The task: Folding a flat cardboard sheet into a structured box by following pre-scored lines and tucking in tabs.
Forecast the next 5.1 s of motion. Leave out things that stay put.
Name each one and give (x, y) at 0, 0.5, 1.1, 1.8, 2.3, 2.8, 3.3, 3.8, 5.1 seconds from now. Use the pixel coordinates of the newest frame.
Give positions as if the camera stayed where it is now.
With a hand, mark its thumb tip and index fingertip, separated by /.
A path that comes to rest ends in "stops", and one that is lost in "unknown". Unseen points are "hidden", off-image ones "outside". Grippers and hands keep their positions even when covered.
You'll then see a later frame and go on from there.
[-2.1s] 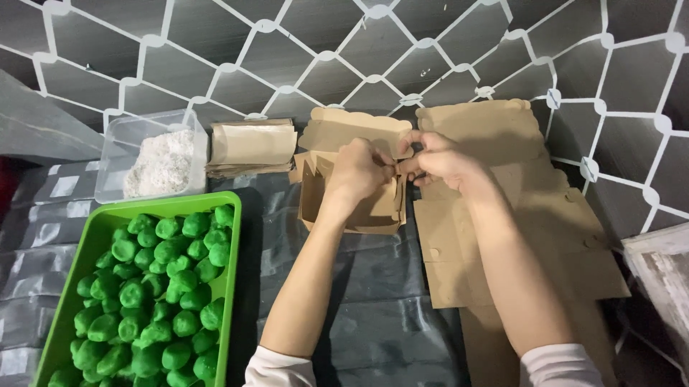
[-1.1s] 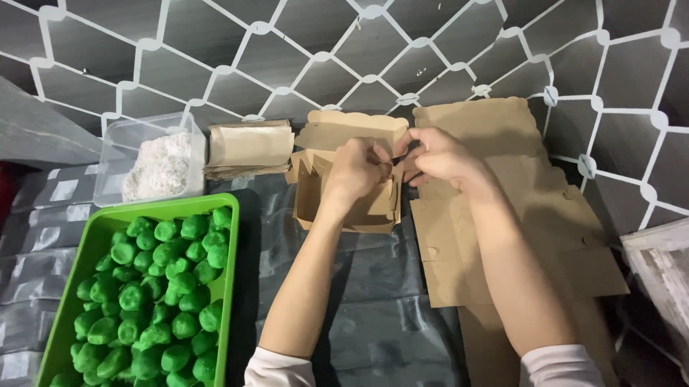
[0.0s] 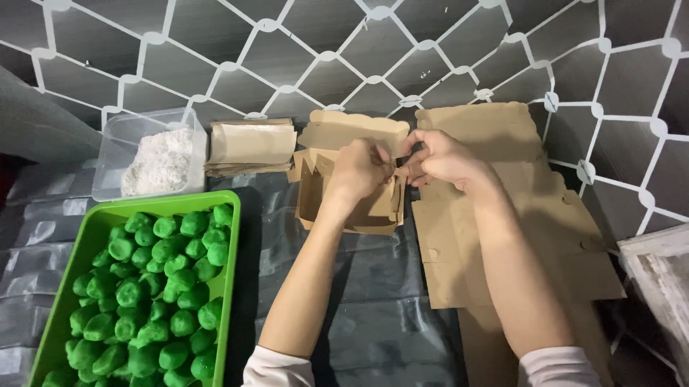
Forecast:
brown cardboard box with scalloped lid: (351, 172) (350, 173) (351, 172) (351, 172) (353, 173) (354, 170) (354, 170) (353, 169) (387, 164)
left hand: (387, 171)/(389, 164) (393, 170)/(398, 169) (391, 175)/(400, 168) (392, 172)/(400, 170) (395, 178)/(395, 167) (393, 173)/(401, 169) (399, 172)/(399, 165) (397, 173)/(398, 169) (329, 130)/(305, 131)
right hand: (415, 173)/(402, 155) (410, 175)/(402, 164) (407, 174)/(404, 165) (404, 170)/(401, 163) (403, 167)/(404, 160) (397, 169)/(402, 160) (399, 167)/(399, 157) (405, 164)/(401, 154) (443, 153)/(439, 127)

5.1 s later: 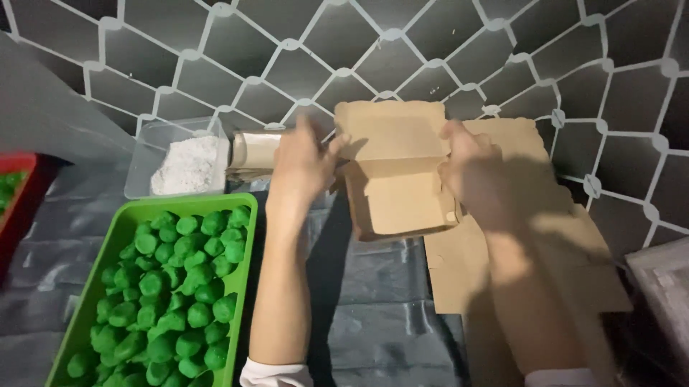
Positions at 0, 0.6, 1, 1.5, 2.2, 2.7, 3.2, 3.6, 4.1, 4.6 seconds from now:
brown cardboard box with scalloped lid: (396, 172) (387, 181) (384, 181) (383, 183) (387, 183) (384, 184) (384, 184) (385, 183) (382, 183) (375, 183)
left hand: (343, 137)/(320, 139) (348, 176)/(335, 178) (353, 184)/(331, 176) (341, 199)/(320, 158) (329, 191)/(331, 191) (320, 203)/(327, 206) (322, 203)/(327, 203) (317, 205)/(324, 210) (335, 189)/(333, 195) (350, 173)/(332, 167)
right hand: (449, 163)/(446, 138) (429, 173)/(421, 161) (389, 168)/(377, 153) (347, 167)/(344, 173) (349, 177)/(344, 178) (354, 169)/(341, 171) (341, 174)/(340, 180) (355, 173)/(341, 178) (374, 196)/(362, 197) (338, 215)/(346, 212)

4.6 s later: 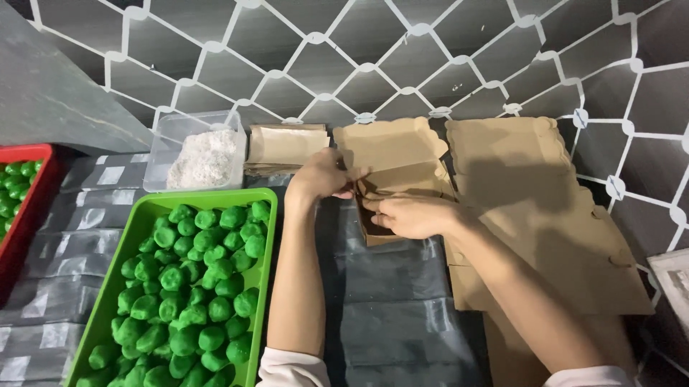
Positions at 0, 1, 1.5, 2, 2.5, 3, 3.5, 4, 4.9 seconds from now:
left hand: (372, 170)/(351, 163) (362, 180)/(353, 177) (359, 195)/(356, 185) (362, 198)/(361, 190) (365, 196)/(362, 189) (372, 196)/(367, 189) (371, 198)/(362, 188) stops
right hand: (363, 212)/(368, 209) (370, 185)/(375, 187) (376, 189)/(373, 188) (377, 184)/(374, 186) (376, 190)/(372, 188) (374, 185)/(372, 183) (373, 192)/(373, 189) (374, 190)/(372, 189) (375, 191)/(375, 183)

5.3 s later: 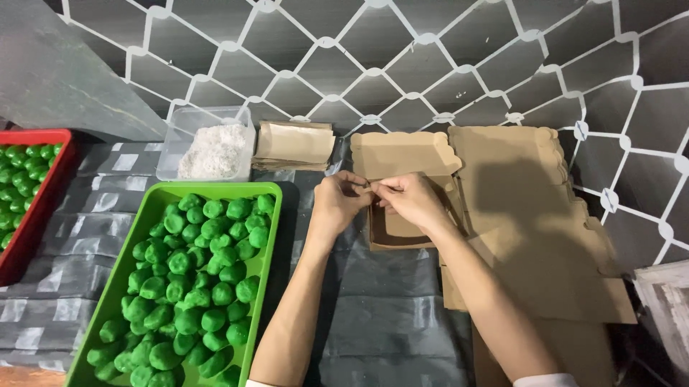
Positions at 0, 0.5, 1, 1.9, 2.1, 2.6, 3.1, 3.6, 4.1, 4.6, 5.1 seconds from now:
left hand: (372, 198)/(364, 186) (369, 196)/(363, 184) (360, 186)/(361, 178) (363, 191)/(360, 184) (365, 191)/(356, 185) (358, 182)/(362, 173) (356, 187)/(357, 188) (356, 194)/(354, 191) (354, 193)/(355, 192) (354, 190)/(356, 191) (359, 154)/(339, 159)
right hand: (375, 187)/(374, 182) (375, 187)/(376, 178) (379, 192)/(376, 184) (370, 190)/(376, 184) (371, 202)/(369, 190) (441, 170)/(453, 160) (444, 190)/(431, 184) (442, 199)/(434, 191) (440, 199)/(436, 198) (438, 201)/(439, 194) (445, 179)/(439, 169)

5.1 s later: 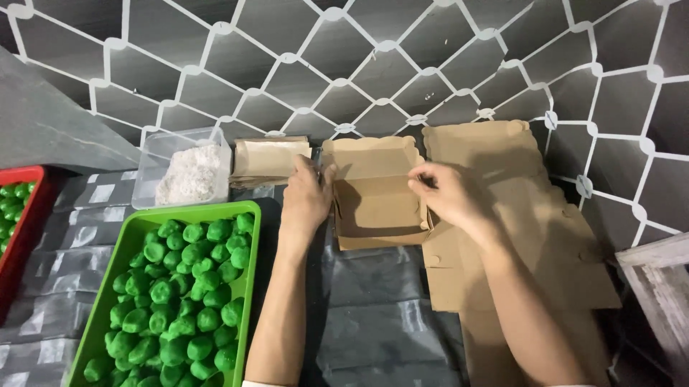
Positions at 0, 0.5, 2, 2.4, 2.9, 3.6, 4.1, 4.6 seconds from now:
left hand: (332, 166)/(314, 172) (330, 170)/(311, 147) (402, 183)/(394, 183) (429, 215)/(414, 202) (385, 170)/(380, 172) (424, 163)/(419, 158) (421, 163)/(420, 156) (413, 160)/(407, 154)
right hand: (417, 183)/(411, 174) (425, 162)/(438, 137) (440, 140)/(437, 128) (430, 147)/(430, 132) (434, 145)/(430, 133) (429, 158)/(430, 135) (426, 152)/(433, 136) (425, 153)/(432, 137)

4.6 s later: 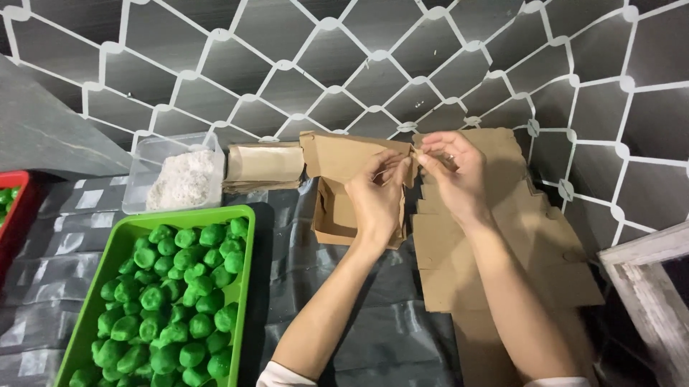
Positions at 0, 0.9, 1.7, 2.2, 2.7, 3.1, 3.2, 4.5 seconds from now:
left hand: (406, 162)/(400, 156) (406, 164)/(404, 154) (408, 160)/(410, 150) (408, 162)/(414, 152) (399, 155)/(401, 161) (402, 161)/(401, 165) (408, 161)/(412, 159) (318, 160)/(324, 148)
right hand: (417, 156)/(424, 140) (419, 152)/(431, 138) (417, 157)/(429, 145) (421, 159)/(424, 148) (417, 160)/(416, 146) (406, 161)/(412, 142) (415, 155)/(417, 138) (373, 160)/(353, 143)

